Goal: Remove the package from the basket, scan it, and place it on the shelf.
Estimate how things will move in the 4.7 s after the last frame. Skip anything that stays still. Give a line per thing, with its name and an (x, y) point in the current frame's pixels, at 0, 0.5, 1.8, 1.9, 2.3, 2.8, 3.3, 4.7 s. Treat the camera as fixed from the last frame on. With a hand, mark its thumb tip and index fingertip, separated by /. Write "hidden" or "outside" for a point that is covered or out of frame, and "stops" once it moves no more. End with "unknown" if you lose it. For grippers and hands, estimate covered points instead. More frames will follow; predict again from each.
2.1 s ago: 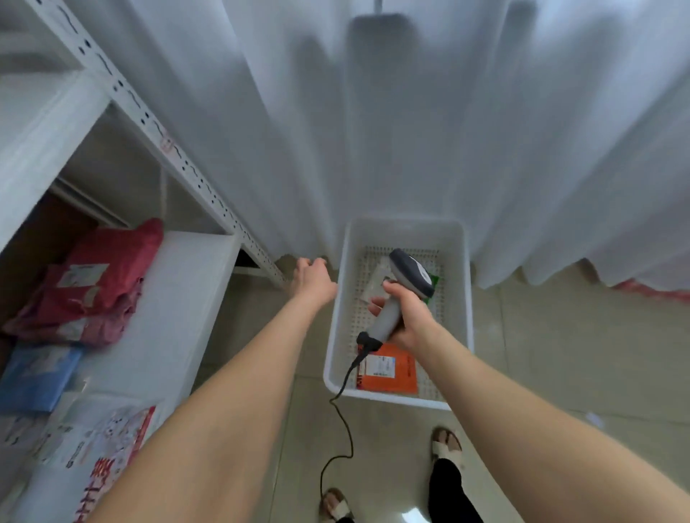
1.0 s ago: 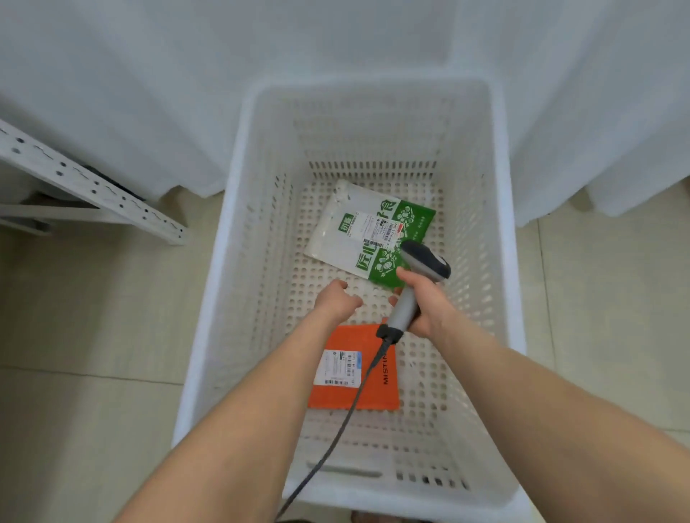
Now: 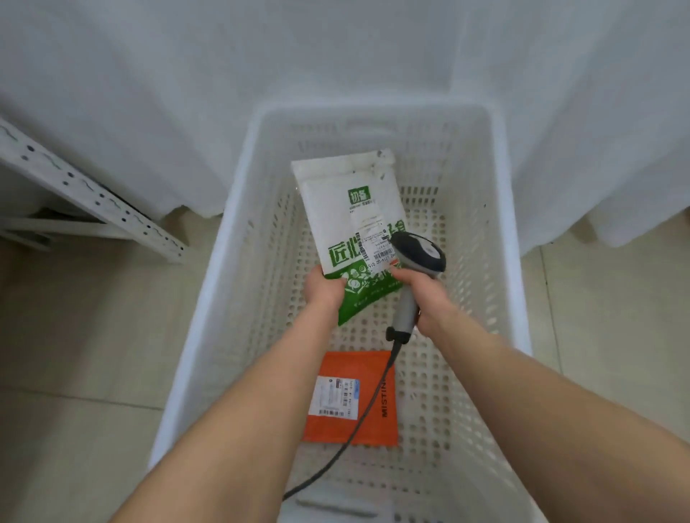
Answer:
gray corded barcode scanner: (412, 278) outside hidden hidden hidden hidden hidden hidden
green and white mailer: (354, 232) outside hidden hidden hidden hidden hidden hidden
left hand: (343, 280)/(338, 266) outside unknown
right hand: (386, 273)/(392, 272) outside unknown

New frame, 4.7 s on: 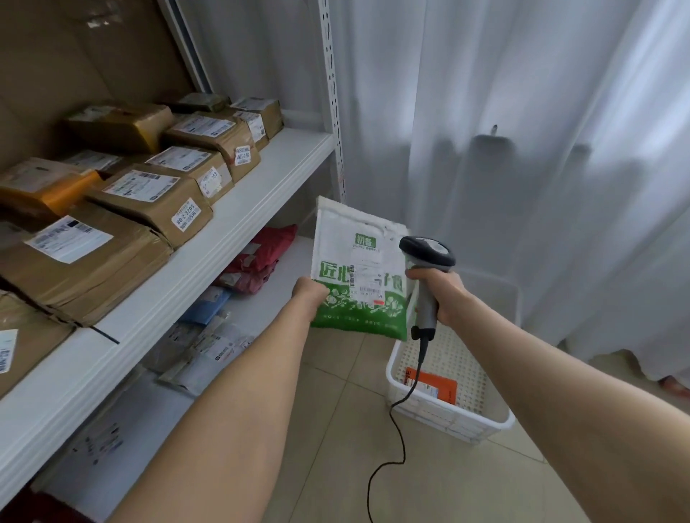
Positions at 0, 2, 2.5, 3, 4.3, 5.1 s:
gray corded barcode scanner: (427, 280) (336, 270) (315, 286) (308, 292) (292, 305) (316, 289)
green and white mailer: (360, 271) hidden hidden (274, 316) (272, 314) (269, 303)
right hand: (405, 276)/(413, 274) (326, 275)/(331, 275) (305, 292)/(310, 288) (298, 298)/(304, 295) (288, 314)/(290, 311) (306, 295)/(307, 291)

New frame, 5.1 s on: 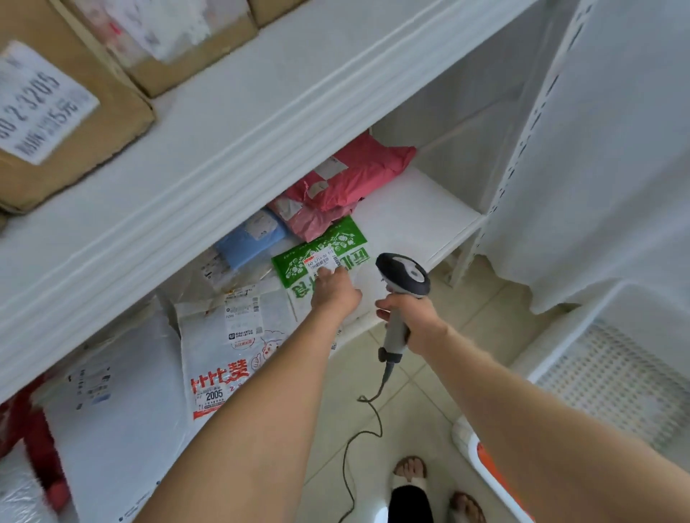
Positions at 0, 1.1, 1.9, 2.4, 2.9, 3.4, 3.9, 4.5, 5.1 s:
gray corded barcode scanner: (400, 300) outside (579, 483) (660, 490) outside hidden hidden hidden hidden
orange MISTINE mailer: (491, 469) (491, 469) (518, 465) (601, 432) outside hidden hidden hidden hidden
left hand: (354, 290)/(342, 271) (613, 477)/(610, 447) (524, 460)/(529, 431) (582, 424)/(579, 414) outside outside unknown
right hand: (379, 306)/(384, 298) outside (569, 468)/(573, 477) (639, 473)/(642, 473) outside unknown

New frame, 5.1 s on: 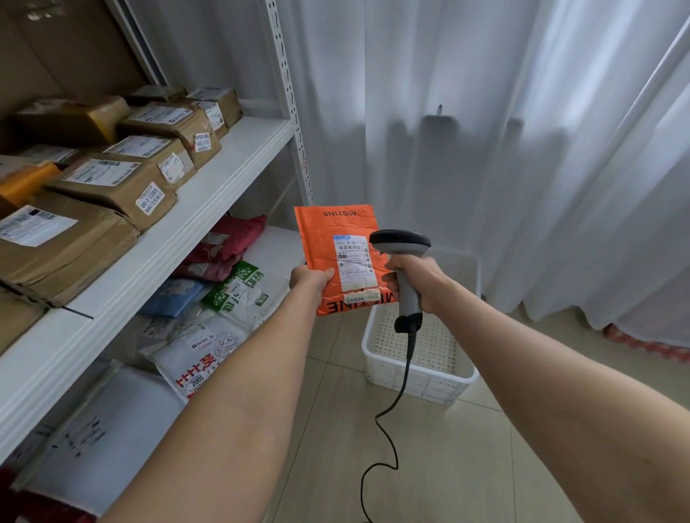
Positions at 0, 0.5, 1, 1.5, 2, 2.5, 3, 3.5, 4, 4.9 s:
gray corded barcode scanner: (405, 273) (323, 295) (270, 299) (258, 286) (254, 300) (250, 301) (251, 302) (271, 267) (292, 233) (277, 239)
orange MISTINE mailer: (345, 259) (276, 301) (225, 313) (230, 300) stops
left hand: (334, 274)/(326, 270) (259, 314)/(256, 315) (209, 325)/(205, 325) (223, 310)/(222, 313) (178, 368)/(158, 383) (173, 377)/(165, 387) (210, 337)/(199, 336) (272, 279)/(275, 290) (308, 251)/(304, 253) (287, 256)/(286, 253)
right hand: (387, 271)/(388, 269) (305, 299)/(311, 297) (256, 302)/(260, 300) (245, 287)/(250, 286) (242, 302)/(244, 298) (239, 305)/(241, 303) (238, 304)/(244, 304) (267, 272)/(266, 268) (298, 248)/(298, 246) (286, 253)/(283, 252)

